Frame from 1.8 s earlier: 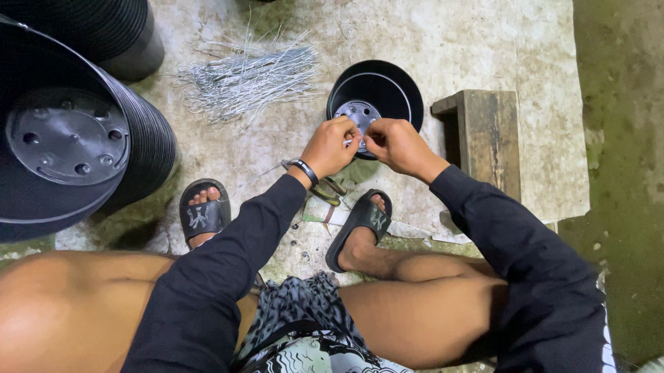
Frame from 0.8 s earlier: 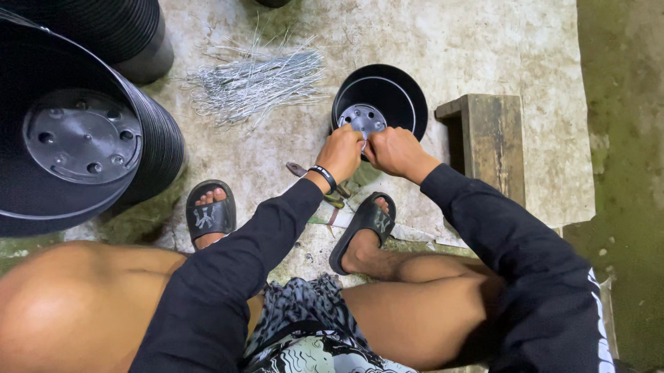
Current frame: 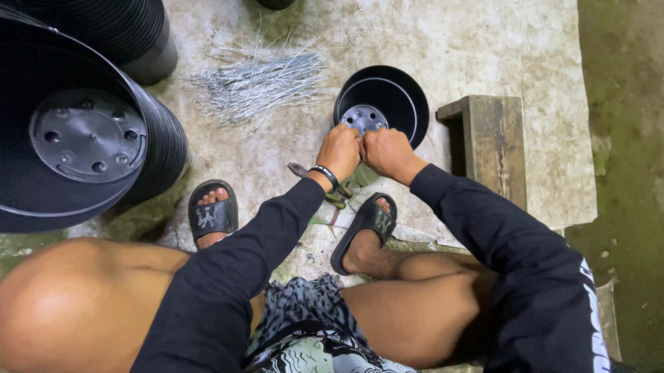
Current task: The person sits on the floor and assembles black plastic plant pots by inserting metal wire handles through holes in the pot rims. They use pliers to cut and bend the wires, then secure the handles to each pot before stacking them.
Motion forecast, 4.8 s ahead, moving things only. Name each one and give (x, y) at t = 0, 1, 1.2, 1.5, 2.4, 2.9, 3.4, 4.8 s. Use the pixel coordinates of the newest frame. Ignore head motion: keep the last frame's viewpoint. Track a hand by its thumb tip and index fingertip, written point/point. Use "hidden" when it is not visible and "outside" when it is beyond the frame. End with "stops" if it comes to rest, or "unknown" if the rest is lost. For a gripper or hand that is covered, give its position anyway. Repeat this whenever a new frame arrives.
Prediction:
three-legged wire hanger: (358, 143) (381, 86) (343, 88) (346, 100) (378, 120) (377, 120) (376, 122) (370, 123)
left hand: (358, 140)/(356, 142) (366, 84)/(365, 49) (360, 85)/(362, 64) (348, 92)/(349, 75) (375, 130)/(369, 120) (371, 134)/(365, 125) (367, 131)/(364, 124) (368, 117)/(363, 117)
right hand: (359, 141)/(374, 149) (425, 132)/(437, 147) (389, 164)/(404, 175) (361, 181)/(382, 197) (381, 124)/(381, 125) (379, 127)/(384, 129) (378, 124)/(378, 128) (370, 138)/(374, 140)

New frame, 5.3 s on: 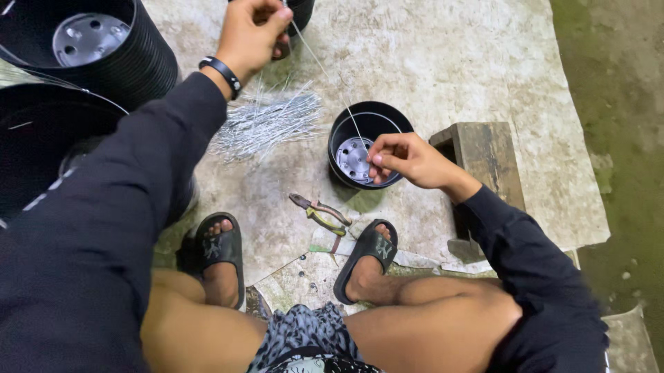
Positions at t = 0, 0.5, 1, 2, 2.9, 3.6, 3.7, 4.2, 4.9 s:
three-legged wire hanger: (316, 62) (274, 71) (264, 69) (265, 93) (272, 70) (351, 119) (352, 121) (414, 101) (417, 114)
left hand: (289, 14)/(288, 18) (254, 36)/(254, 44) (239, 38)/(240, 44) (259, 56)/(255, 64) (257, 36)/(258, 41) (347, 127)/(349, 111) (346, 132)/(348, 119) (323, 158)/(338, 160) (323, 139)/(318, 145)
right hand: (375, 157)/(370, 159) (364, 155)/(362, 158) (362, 156)/(357, 148) (348, 195)/(355, 206) (360, 169)/(362, 178) (356, 116)/(355, 120) (363, 109)/(363, 115) (454, 69)/(449, 80) (457, 76)/(451, 89)

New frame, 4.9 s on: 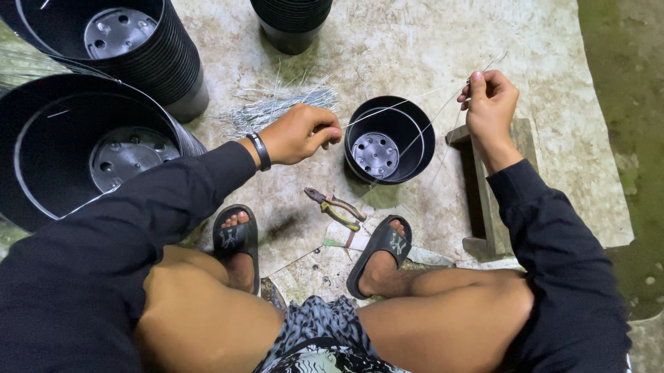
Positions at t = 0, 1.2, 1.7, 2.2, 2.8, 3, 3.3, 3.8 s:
black plastic plant pot: (389, 140) (389, 140) (389, 140) (389, 140) (389, 140) (389, 140) (386, 140) (401, 116)
three-legged wire hanger: (436, 109) (437, 94) (413, 55) (416, 61) (408, 58) (431, 60) (461, 47) (517, 8)
left hand: (340, 133)/(335, 138) (321, 126)/(315, 122) (319, 108)/(312, 109) (312, 103)/(305, 105) (340, 96)/(335, 88) (364, 158)/(362, 136) (368, 180)/(365, 180) (369, 148)/(378, 146)
right hand: (477, 71)/(471, 83) (487, 51)/(481, 67) (440, 89)/(435, 74) (388, 155)/(386, 153) (418, 129)/(417, 135) (439, 117)/(437, 121) (453, 108)/(450, 112) (479, 37)/(478, 43)

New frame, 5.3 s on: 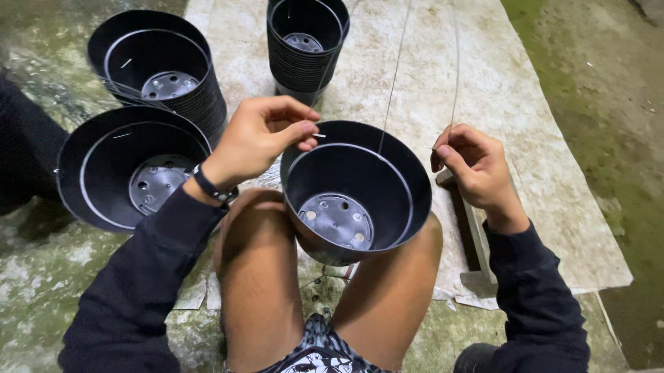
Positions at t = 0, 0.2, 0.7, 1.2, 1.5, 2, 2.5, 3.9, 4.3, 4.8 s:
black plastic plant pot: (355, 192) (355, 192) (329, 193) (328, 191) (325, 189) (331, 190) (338, 191) (341, 190) stops
three-legged wire hanger: (399, 52) (401, 57) (362, 79) (360, 81) (356, 77) (362, 75) (366, 64) (381, 72) (392, 70) (395, 75)
left hand: (309, 122)/(317, 119) (298, 138)/(300, 137) (295, 146)/(300, 147) (296, 143)/(301, 146) (293, 142)/(298, 145) (296, 140)/(300, 141) (303, 147)/(305, 150) (323, 159)/(320, 165) (320, 158)/(319, 164) (314, 156)/(314, 158)
right hand: (442, 149)/(441, 153) (447, 153)/(447, 153) (422, 182)/(419, 179) (419, 181)/(415, 176) (415, 178)/(410, 174) (418, 177)/(412, 174) (402, 157)/(397, 158) (371, 153)/(383, 135) (375, 147)/(386, 123) (377, 140)/(388, 123)

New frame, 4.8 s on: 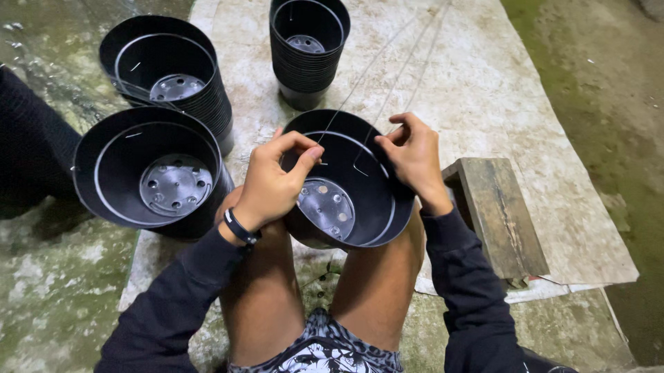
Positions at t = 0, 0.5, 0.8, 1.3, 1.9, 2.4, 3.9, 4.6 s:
black plastic plant pot: (345, 181) (350, 178) (349, 181) (352, 199) stops
three-legged wire hanger: (394, 73) (376, 63) (337, 56) (335, 67) (338, 73) (335, 74) (339, 76) (353, 86)
left hand: (317, 152)/(317, 154) (286, 129)/(285, 125) (290, 138)/(288, 137) (326, 162)/(321, 162) (325, 158)/(322, 158) (324, 159)/(320, 158) (325, 160)/(319, 157) (333, 164)/(327, 156)
right hand: (378, 137)/(389, 120) (288, 219)/(305, 188) (339, 207)/(345, 191) (389, 209)/(394, 193) (387, 210)/(392, 196) stops

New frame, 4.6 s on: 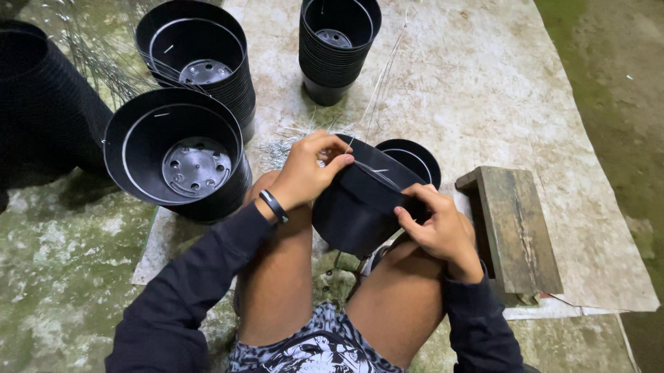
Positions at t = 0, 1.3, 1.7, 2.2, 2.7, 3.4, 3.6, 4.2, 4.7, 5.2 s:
black plastic plant pot: (365, 197) (358, 191) (358, 190) (358, 193) (353, 192) (358, 193) (356, 193) stops
three-legged wire hanger: (379, 83) (362, 81) (336, 88) (328, 81) (356, 83) (364, 84) (349, 86) (362, 91) (362, 89) (354, 86)
left hand: (350, 159)/(345, 151) (357, 200)/(356, 185) (353, 198)/(340, 192) (354, 201)/(343, 198) (357, 192)/(350, 185) (359, 195)/(355, 189) (358, 198)/(355, 188) (359, 200)/(355, 193) (356, 200)/(356, 195) (351, 196)/(355, 184)
right hand: (397, 212)/(404, 196) (363, 212)/(369, 201) (364, 209)/(370, 201) (340, 103)/(328, 107) (369, 88)/(359, 95) (377, 109)/(369, 110) (367, 158)/(362, 153) (370, 174)/(372, 174) (362, 163)/(363, 167) (363, 169)/(361, 165)

